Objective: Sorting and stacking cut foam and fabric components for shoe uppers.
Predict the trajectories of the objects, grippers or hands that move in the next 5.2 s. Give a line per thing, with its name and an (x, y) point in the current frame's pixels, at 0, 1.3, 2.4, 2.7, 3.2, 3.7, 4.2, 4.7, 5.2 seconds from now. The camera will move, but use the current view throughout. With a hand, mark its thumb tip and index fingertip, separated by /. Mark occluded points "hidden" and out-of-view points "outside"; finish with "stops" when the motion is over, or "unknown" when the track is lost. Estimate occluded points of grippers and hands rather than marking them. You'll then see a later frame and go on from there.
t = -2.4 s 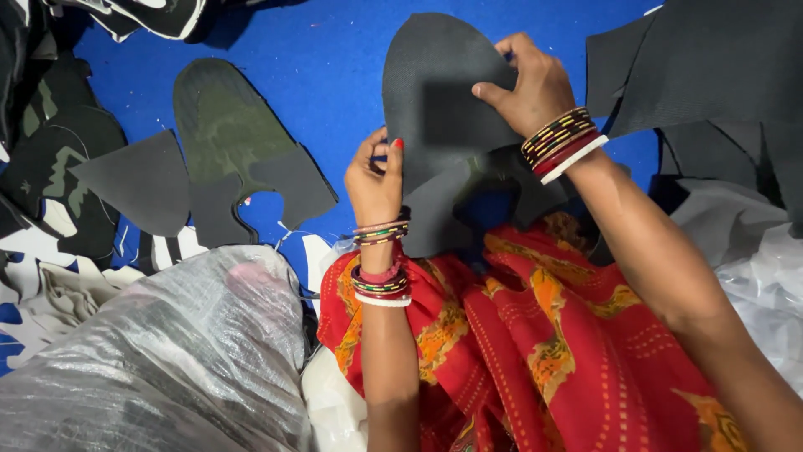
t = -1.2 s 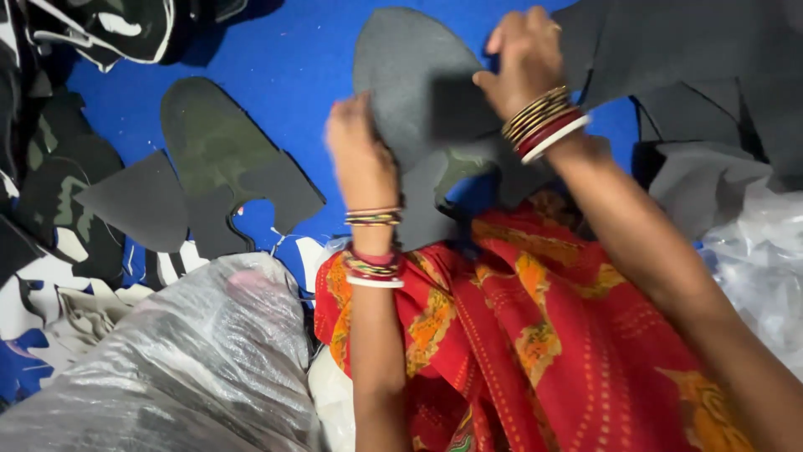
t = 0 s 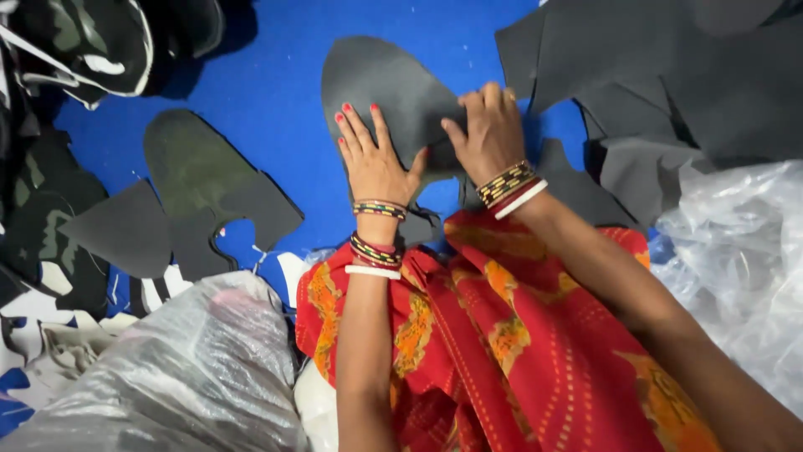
olive and grey shoe upper: (210, 182) (210, 182) (210, 182) (217, 169) (164, 192) (339, 136) (413, 131) (413, 176) (413, 176)
left hand: (424, 151)/(368, 103) (406, 136)/(368, 105) (428, 173)/(401, 147) (221, 208)/(170, 216) (191, 218)/(161, 212) (325, 223)/(296, 214) (413, 209)/(340, 196) (418, 209)/(321, 179) (347, 182)/(346, 158)
right hand: (448, 122)/(465, 96) (363, 166)/(351, 119) (361, 105)/(336, 58) (360, 114)/(336, 67) (353, 120)/(334, 66) (439, 135)/(434, 87) (533, 95)/(554, 69) (656, 6)/outside (436, 100)/(432, 57)

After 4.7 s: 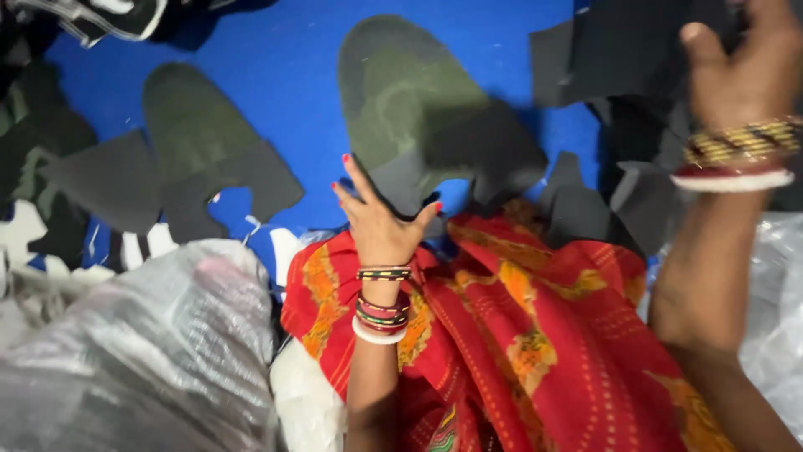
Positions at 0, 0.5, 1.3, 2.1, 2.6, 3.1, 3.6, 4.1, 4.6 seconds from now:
dark grey foam toe piece: hidden (416, 104) (414, 94) (422, 93) (422, 86) stops
olive and grey shoe upper: (211, 148) (211, 148) (211, 148) (211, 148) (211, 148) (211, 148) (211, 148) (211, 148) (227, 133)
left hand: (426, 204)/(335, 157) (361, 165)/(362, 140) (364, 153)/(356, 138) (367, 148)/(364, 149) (431, 145)/(401, 99) (435, 141)/(403, 97) (449, 142)/(416, 102) (451, 141)/(414, 92) (230, 167)/(186, 174)
right hand: (690, 46)/(723, 9) (468, 97)/(472, 53) (456, 88)/(471, 57) (474, 85)/(489, 63) (375, 165)/(381, 98) (430, 127)/(455, 71) (362, 48)/(374, 29) (412, 81)/(413, 19) (396, 102)/(393, 42)

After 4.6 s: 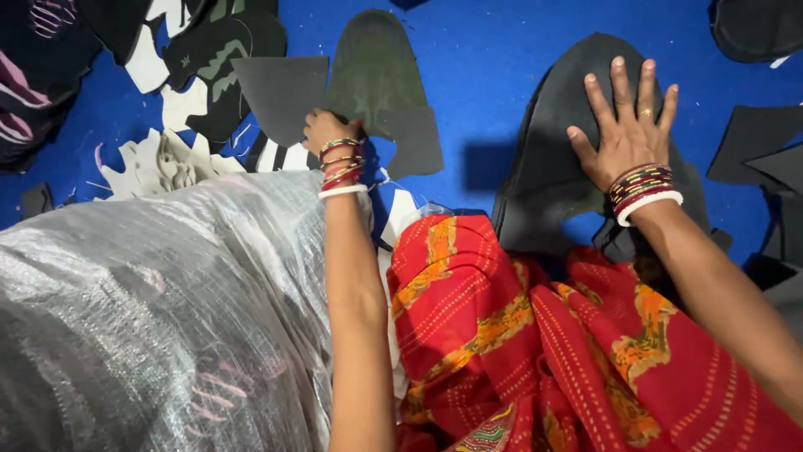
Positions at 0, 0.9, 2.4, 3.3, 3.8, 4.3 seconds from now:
olive and grey shoe upper: (379, 94) (413, 95) (620, 167) stops
dark grey foam toe piece: hidden hidden hidden (602, 162) (604, 156) (592, 129)
left hand: (363, 123)/(323, 113) (413, 137)/(404, 111) (557, 228)/(506, 141) (542, 188)/(524, 146) (549, 186)/(549, 157) (539, 158)/(537, 125)
right hand: (568, 129)/(589, 77) (574, 129)/(598, 72) outside (649, 169)/(663, 138) (649, 165)/(670, 126) (634, 139)/(657, 103)

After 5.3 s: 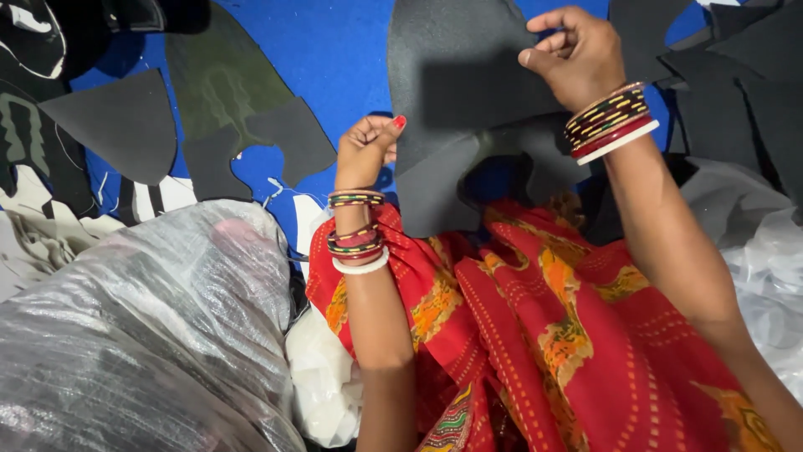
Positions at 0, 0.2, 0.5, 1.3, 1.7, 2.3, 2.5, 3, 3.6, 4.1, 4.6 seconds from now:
dark grey foam toe piece: (464, 65) (469, 70) (482, 65) (482, 65) (482, 65) (482, 65) (482, 65) (482, 65) hidden hidden hidden
olive and grey shoe upper: (236, 103) (236, 103) (236, 103) (236, 103) (236, 103) (236, 103) (260, 104) (265, 121) (453, 88) (501, 96) (487, 135)
left hand: (397, 122)/(394, 128) (398, 119)/(399, 124) (439, 121)/(419, 70) (480, 124)/(450, 69) (493, 132)/(458, 93) (450, 148)/(433, 110) (269, 125)/(258, 113) (213, 139)/(217, 151) (388, 150)/(361, 110) (466, 169)/(399, 91) (471, 152)/(373, 88)
right hand: (524, 55)/(534, 29) (526, 59)/(544, 37) (459, 98)/(467, 62) (430, 101)/(431, 41) (404, 86)/(380, 50) (444, 79)/(444, 6) (446, 73)/(448, 0) (444, 80)/(448, 12) (538, 84)/(535, 59) (654, 63)/(674, 43) outside

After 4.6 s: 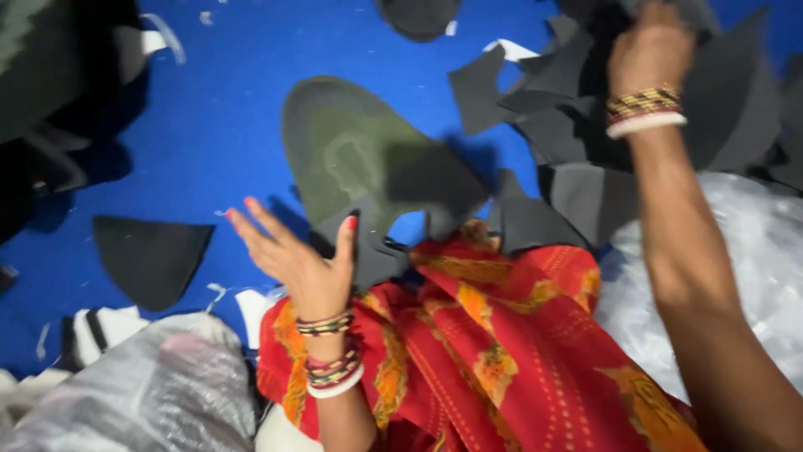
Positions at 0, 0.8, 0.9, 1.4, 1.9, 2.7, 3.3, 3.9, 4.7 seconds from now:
dark grey foam toe piece: (665, 19) (323, 166) (325, 162) (330, 142) (333, 142) (335, 132) (335, 132) (338, 131) (342, 140)
left hand: (363, 224)/(253, 202) (324, 200)/(283, 173) (325, 189)/(300, 169) (334, 167)/(296, 144) (319, 189)/(289, 173) (325, 188)/(292, 164) (368, 178)/(309, 137) (383, 186)/(328, 136) (358, 171)/(321, 132)
right hand: (635, 44)/(639, 29) (383, 150)/(382, 117) (378, 144)/(373, 111) (372, 120)/(369, 87) (379, 129)/(396, 104) (343, 160)/(350, 128) (370, 178)/(378, 140) (400, 150)/(418, 131) (346, 150)/(371, 93)

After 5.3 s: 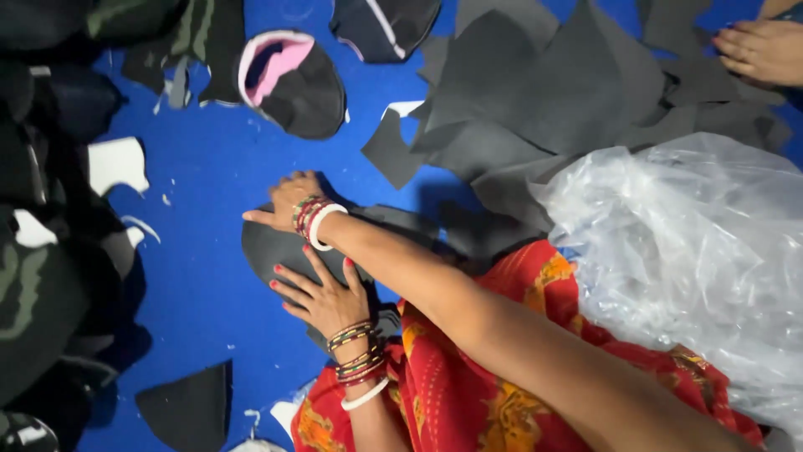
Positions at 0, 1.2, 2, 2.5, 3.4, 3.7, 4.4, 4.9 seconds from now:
stack of olive and grey shoe uppers: hidden outside outside outside (215, 362) (277, 363) (274, 368) (274, 399)
right hand: (249, 218)/(266, 190) outside unknown

